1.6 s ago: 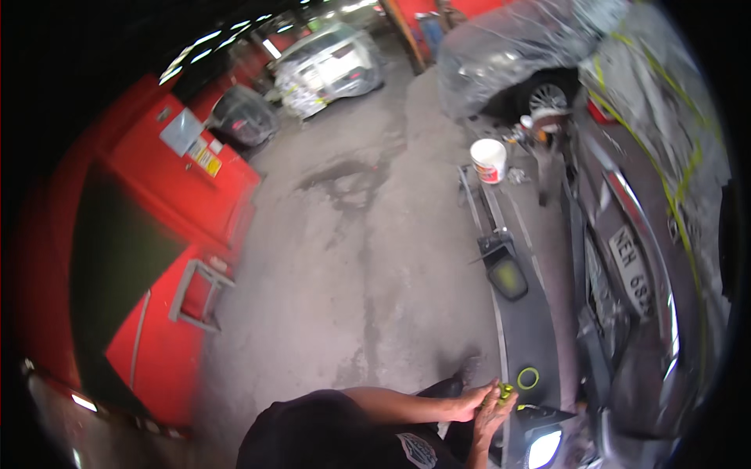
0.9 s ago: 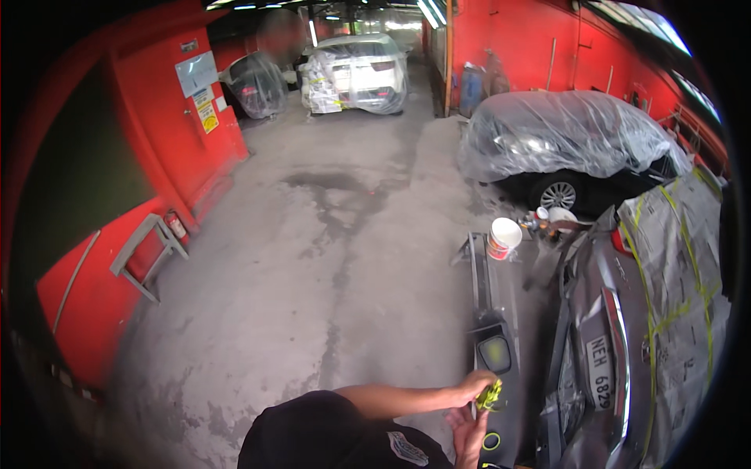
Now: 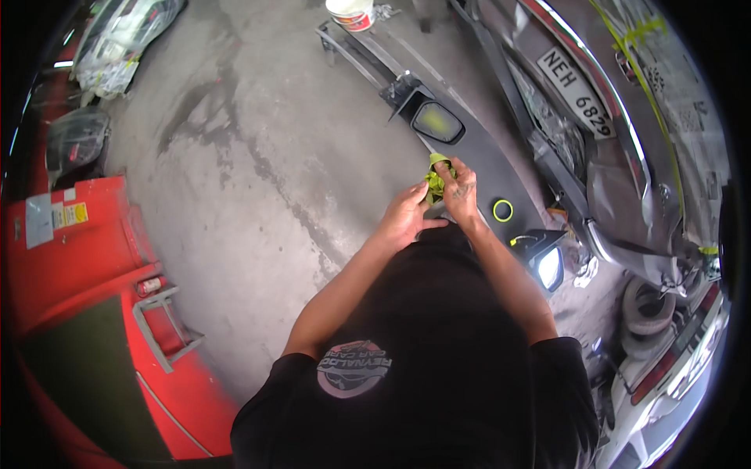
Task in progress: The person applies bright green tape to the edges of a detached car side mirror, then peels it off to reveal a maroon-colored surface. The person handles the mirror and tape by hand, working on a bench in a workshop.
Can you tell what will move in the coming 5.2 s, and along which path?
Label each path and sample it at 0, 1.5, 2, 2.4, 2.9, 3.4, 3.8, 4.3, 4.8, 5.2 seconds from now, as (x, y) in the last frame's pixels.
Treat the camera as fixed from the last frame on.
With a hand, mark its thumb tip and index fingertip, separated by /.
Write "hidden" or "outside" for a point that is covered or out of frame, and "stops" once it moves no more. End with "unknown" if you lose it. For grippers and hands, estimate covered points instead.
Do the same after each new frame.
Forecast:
crumpled wad of green masking tape: (438, 179) (421, 139) (490, 210) (474, 287) (484, 254) (489, 237) (485, 236) (485, 236) (496, 236) (493, 250)
left hand: (423, 181)/(439, 179) (421, 130)/(429, 141) (491, 193)/(490, 206) (487, 242)/(482, 235) (495, 231)/(494, 226) (493, 227)/(496, 226) (495, 230)/(496, 228) (500, 234)/(499, 235) stops
right hand: (439, 164)/(439, 162) (411, 133)/(441, 118) (500, 210)/(499, 204) (484, 282)/(484, 278) (498, 250)/(489, 250) (498, 230)/(493, 230) (494, 234)/(492, 233) (496, 239)/(488, 236) (501, 231)/(498, 230) (497, 247)/(494, 245)

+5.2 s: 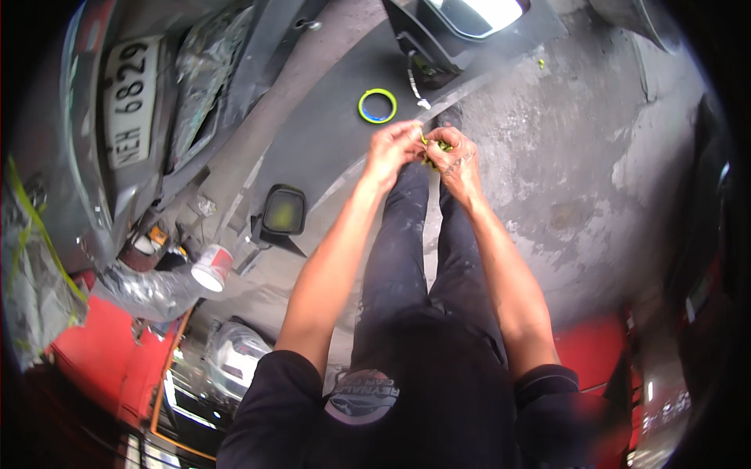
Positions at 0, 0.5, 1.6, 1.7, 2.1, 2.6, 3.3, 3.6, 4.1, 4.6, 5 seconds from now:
crumpled wad of green masking tape: (437, 150) (425, 211) (315, 277) (319, 276) (333, 285) (347, 294) (361, 338) (302, 266) (286, 249) stops
left hand: (415, 129)/(418, 125) (414, 199)/(420, 190) (302, 274)/(309, 258) (304, 273)/(313, 258) (312, 269)/(325, 253) (344, 283)/(350, 288) (364, 338)/(366, 338) (300, 258)/(304, 260) (284, 245)/(282, 244) stops
right hand: (432, 146)/(431, 141) (406, 196)/(402, 191) (306, 266)/(299, 260) (310, 265)/(305, 257) (312, 282)/(315, 265) (370, 303)/(365, 272) (383, 308)/(385, 305) (319, 223)/(314, 220) (301, 218)/(296, 218) (298, 217)/(298, 214) (299, 219)/(295, 212)

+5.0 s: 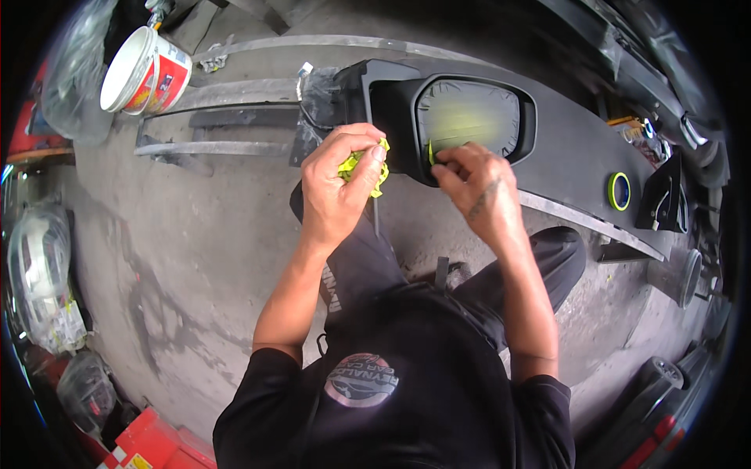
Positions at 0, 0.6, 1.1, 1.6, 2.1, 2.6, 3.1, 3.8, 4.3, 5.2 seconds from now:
crumpled wad of green masking tape: (365, 168) (362, 164) (362, 165) (357, 163) (360, 163) (361, 161) (356, 161) (378, 187) (385, 210) (393, 195)
long paint-coated green tape strip: (431, 152) (426, 141) (429, 149) (421, 121) (427, 158) (425, 103) (425, 131) stops
left hand: (375, 149)/(376, 148) (370, 145)/(372, 146) (367, 144)/(371, 144) (363, 143)/(367, 144) (366, 143)/(370, 145) (368, 144)/(369, 144) (361, 143)/(366, 145) (372, 163)/(380, 161) (380, 199)/(379, 182) (399, 181)/(393, 169)
right hand: (446, 168)/(448, 156) (432, 171)/(435, 167) (442, 159)/(440, 150) (421, 146)/(423, 141) (429, 123)/(433, 122) (425, 127)/(425, 120) (475, 116)/(478, 108) (439, 369)/(473, 336) (497, 201)/(495, 190) (449, 169)/(449, 160)

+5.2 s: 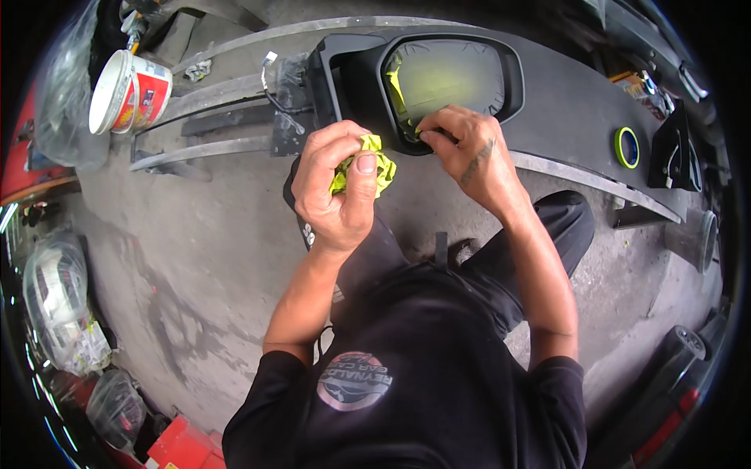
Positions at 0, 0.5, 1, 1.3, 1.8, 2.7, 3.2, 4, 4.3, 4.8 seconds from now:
crumpled wad of green masking tape: (364, 168) (367, 165) (371, 165) (367, 160) (380, 161) (381, 135) (340, 116) (168, 399) (298, 187) (323, 214)
long paint-coated green tape strip: (399, 96) (412, 103) (457, 56) (471, 46) (594, 79) outside (265, 112) (272, 283) (368, 151) (377, 175)
left hand: (367, 152)/(361, 140) (371, 149)/(362, 140) (376, 150)/(369, 140) (377, 148)/(366, 136) (396, 150)/(388, 137) (387, 115)/(385, 98) (306, 91)/(330, 84) (112, 394)/(123, 381) (231, 180)/(282, 169) (302, 170)/(327, 184)
right hand: (432, 135)/(430, 126) (443, 108)/(441, 106) (511, 61)/(497, 60) (516, 67)/(506, 65) (621, 85)/(612, 75) unknown

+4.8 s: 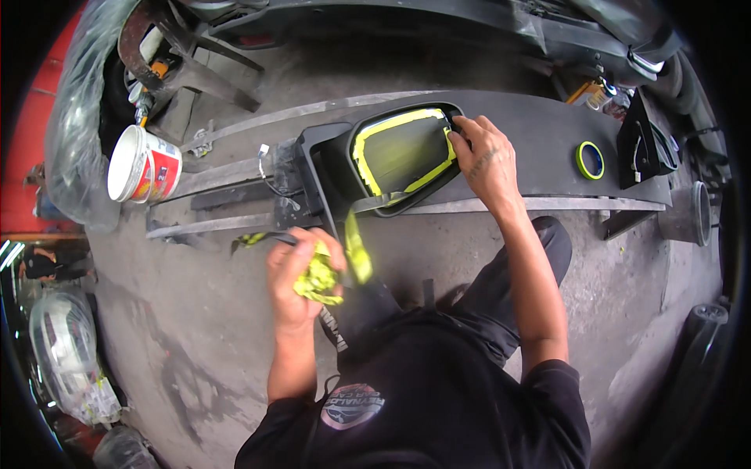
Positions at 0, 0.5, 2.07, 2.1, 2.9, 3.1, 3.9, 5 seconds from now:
crumpled wad of green masking tape: (317, 274) (359, 298) (372, 272) (371, 273) (373, 259) (369, 261) (359, 271) (369, 260)
long paint-coated green tape strip: (354, 240) (385, 239) (391, 232) (390, 231) (387, 232) (385, 236) (391, 229) (379, 216)
left hand: (298, 241)/(318, 251) (361, 279)/(369, 280) (368, 256)/(378, 259) (370, 254)/(380, 258) (377, 245)/(385, 249) (372, 246)/(380, 250) (353, 249)/(356, 245) (371, 244)/(369, 235)
right hand: (454, 135)/(459, 118) (447, 121)/(452, 120) (462, 136)/(462, 133) (463, 135)/(463, 133) (464, 117)/(466, 115) (453, 120)/(459, 118) (429, 222)/(421, 206) (454, 129)/(450, 123)

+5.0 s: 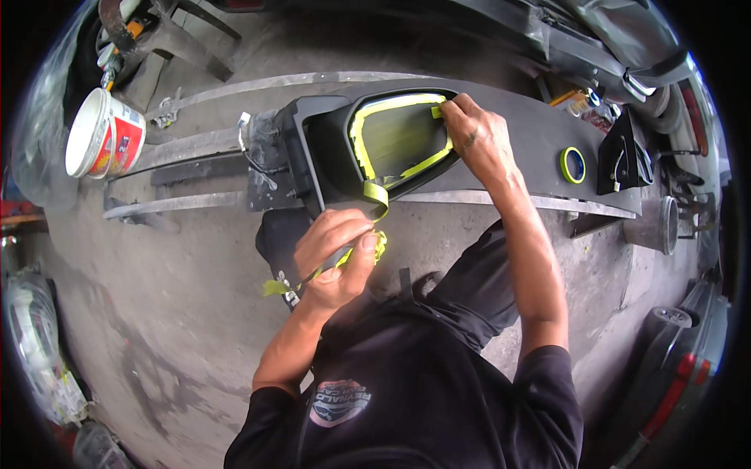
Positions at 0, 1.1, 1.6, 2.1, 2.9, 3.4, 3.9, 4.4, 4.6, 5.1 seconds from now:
crumpled wad of green masking tape: (364, 250) (369, 241) (365, 238) (365, 237) (320, 255) (372, 265) (346, 254) (354, 259) (356, 254) (358, 241)
long paint-coated green tape strip: (377, 202) (374, 199) (372, 200) (376, 201) (380, 192) (377, 194) (372, 204) (309, 261) (315, 261) (325, 265)
wide green masking tape strip: (399, 104) (400, 102) (398, 102) (397, 103) (340, 219) (375, 223) (321, 207) (332, 210) (332, 208) (328, 204)
left hand: (367, 232)/(365, 222) (372, 224)/(371, 217) (367, 223)/(365, 215) (368, 222)/(365, 215) (352, 240)/(338, 207) (385, 250)/(384, 239) (339, 241)/(337, 225) (353, 246)/(353, 232) (358, 244)/(357, 228) (364, 233)/(356, 219)
right hand: (452, 117)/(449, 112) (452, 107)/(451, 103) (456, 83)/(457, 77) (429, 111)/(432, 111) (366, 263)/(369, 253) (414, 224)/(416, 219) (398, 172)/(397, 162) (367, 157)/(367, 149) (368, 155)/(370, 149) (398, 157)/(402, 155)

